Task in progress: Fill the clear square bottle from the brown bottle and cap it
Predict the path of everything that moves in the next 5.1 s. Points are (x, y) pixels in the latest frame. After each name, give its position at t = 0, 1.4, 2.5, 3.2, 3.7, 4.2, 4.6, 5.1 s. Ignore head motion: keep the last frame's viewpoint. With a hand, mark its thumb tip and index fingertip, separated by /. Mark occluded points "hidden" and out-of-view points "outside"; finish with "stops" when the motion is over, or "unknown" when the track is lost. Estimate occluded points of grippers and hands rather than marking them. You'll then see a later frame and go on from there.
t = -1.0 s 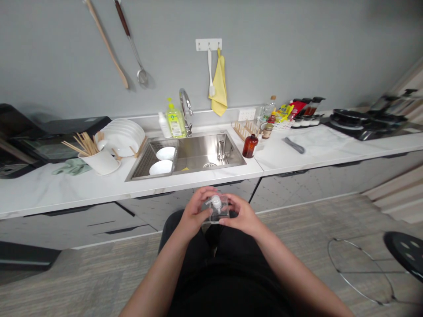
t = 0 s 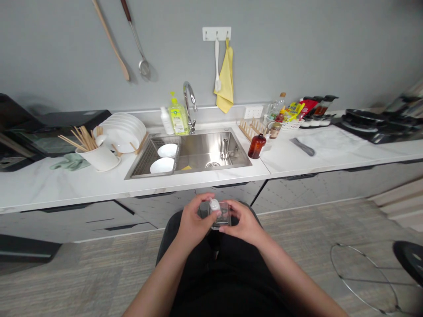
clear square bottle: (221, 215) (222, 214) (222, 177) (224, 174) (221, 174) stops
white pump cap: (214, 205) (206, 207) (110, 181) (123, 169) hidden hidden hidden hidden
left hand: (217, 210)/(213, 196) (209, 211)/(211, 201) (117, 180)/(109, 180) (123, 170)/(119, 173) (125, 169)/(116, 173) (122, 167)/(112, 170) stops
right hand: (219, 230)/(219, 205) (221, 227)/(221, 203) (217, 181)/(222, 171) (219, 176)/(223, 163) (221, 178)/(224, 158) (249, 162)/(255, 155) (250, 151)/(269, 143) (248, 151)/(263, 146)

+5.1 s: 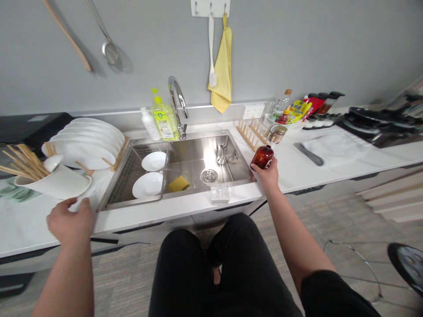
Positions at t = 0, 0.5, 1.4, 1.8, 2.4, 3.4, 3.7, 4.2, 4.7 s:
clear square bottle: (219, 194) (219, 194) (216, 190) (207, 187) (182, 144) (185, 149) stops
brown bottle: (262, 158) (263, 159) (250, 166) (230, 159) (203, 149) (203, 155) stops
left hand: (87, 198)/(78, 200) (87, 199)/(78, 199) (223, 208)/(214, 177) (215, 200)/(204, 182) (188, 151)/(179, 138) (187, 153)/(181, 142) (187, 152)/(181, 142) (189, 154)/(182, 142) (189, 154)/(182, 141)
right hand: (252, 165)/(267, 157) (253, 165)/(265, 161) (245, 176)/(249, 161) unknown

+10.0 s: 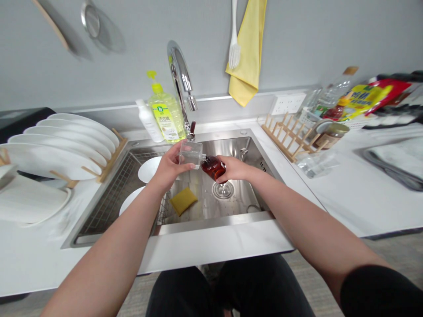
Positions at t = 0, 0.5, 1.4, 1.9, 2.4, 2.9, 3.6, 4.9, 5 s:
clear square bottle: (191, 154) (191, 154) (190, 155) (186, 153) (182, 150) (184, 145) (189, 139) (201, 131) (202, 130)
brown bottle: (213, 167) (213, 169) (211, 170) (207, 170) (204, 170) (204, 168) (204, 166) (206, 163) (206, 163)
left hand: (195, 167)/(186, 141) (195, 168)/(187, 140) (193, 170)/(185, 139) (188, 169)/(182, 135) (187, 169)/(180, 131) (187, 165)/(182, 126) (194, 159)/(187, 119) (203, 153)/(203, 112) (204, 152)/(204, 111)
right hand: (217, 183)/(212, 166) (216, 185)/(210, 167) (214, 185)/(207, 166) (208, 187)/(203, 166) (205, 188)/(199, 165) (204, 187)/(199, 162) (202, 184)/(199, 157) (203, 181)/(201, 152) (203, 180)/(201, 151)

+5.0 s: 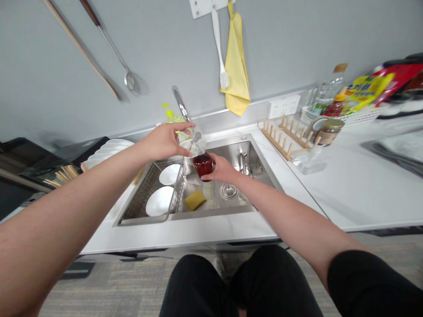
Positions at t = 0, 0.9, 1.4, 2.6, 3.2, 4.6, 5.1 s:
clear square bottle: (193, 141) (196, 138) (196, 138) (194, 142) (173, 175) (180, 199) (183, 200)
brown bottle: (204, 166) (205, 164) (205, 164) (204, 166) (204, 170) (331, 185) (339, 186)
left hand: (194, 156)/(195, 128) (196, 153)/(200, 125) (196, 153)/(200, 125) (192, 157)/(194, 130) (173, 182)/(166, 169) (186, 207)/(176, 192) unknown
right hand: (201, 179)/(200, 157) (202, 177)/(201, 155) (202, 177)/(201, 156) (202, 179)/(201, 158) (202, 185)/(199, 163) (313, 197)/(331, 178) (326, 203)/(365, 182)

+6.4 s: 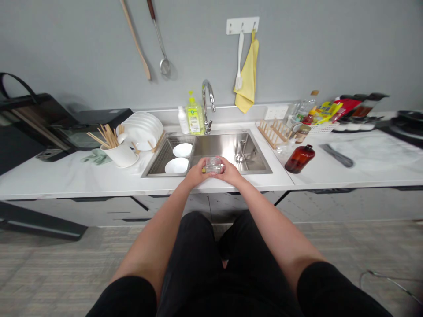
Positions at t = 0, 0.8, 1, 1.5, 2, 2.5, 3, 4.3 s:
clear square bottle: (213, 166) (217, 164) (216, 165) (215, 166) (221, 189) (225, 202) (230, 211) (224, 211)
white pump cap: hidden hidden hidden (144, 171) (193, 185) (202, 196) (217, 206) hidden
left hand: (215, 174)/(210, 160) (151, 167)/(141, 162) (143, 168)/(132, 166) (146, 169)/(146, 166) (199, 183)/(198, 183) (209, 200)/(207, 199) (219, 214)/(229, 201) (206, 215)/(225, 205)
right hand: (211, 176)/(214, 158) (213, 173)/(218, 160) (213, 174)/(218, 161) (213, 176)/(217, 162) (218, 201)/(224, 179) (220, 213)/(223, 188) (225, 223)/(227, 197) (222, 222)/(223, 197)

